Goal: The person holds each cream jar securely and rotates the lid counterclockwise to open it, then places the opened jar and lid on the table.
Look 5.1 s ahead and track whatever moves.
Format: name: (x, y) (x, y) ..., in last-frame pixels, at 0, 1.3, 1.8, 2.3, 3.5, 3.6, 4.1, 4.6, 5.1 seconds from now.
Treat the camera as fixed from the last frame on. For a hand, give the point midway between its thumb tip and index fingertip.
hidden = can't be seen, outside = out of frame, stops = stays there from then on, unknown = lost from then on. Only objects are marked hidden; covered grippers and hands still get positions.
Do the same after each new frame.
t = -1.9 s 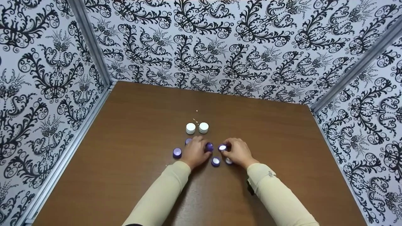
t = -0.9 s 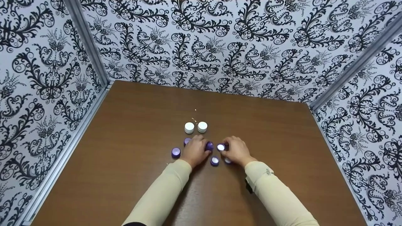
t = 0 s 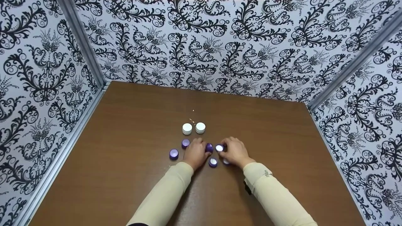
white cream jar: (200, 129) (200, 129) (200, 129) (200, 129) (200, 129) (201, 128) (202, 129) (208, 131) (205, 135)
white jar lid: (200, 126) (200, 126) (200, 126) (200, 126) (200, 126) (201, 126) (203, 127) (209, 130) (207, 133)
left hand: (210, 151) (208, 152) (207, 153) (202, 144) (201, 131) (201, 130) (202, 131) (207, 133) (205, 137)

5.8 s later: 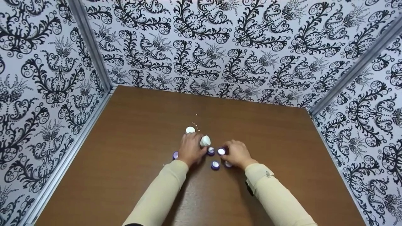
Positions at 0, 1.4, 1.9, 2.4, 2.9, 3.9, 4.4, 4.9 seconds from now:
right hand: (224, 153) (213, 145) stops

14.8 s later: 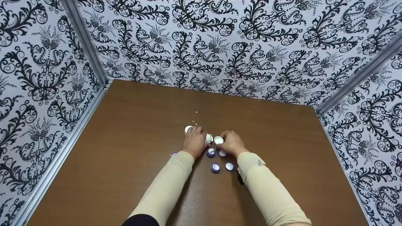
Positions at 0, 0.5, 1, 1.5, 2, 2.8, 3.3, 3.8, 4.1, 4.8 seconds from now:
left hand: (208, 141) (207, 141) (207, 144) (207, 142) (202, 137) (188, 134) (190, 136) (189, 135) (190, 135) (187, 133)

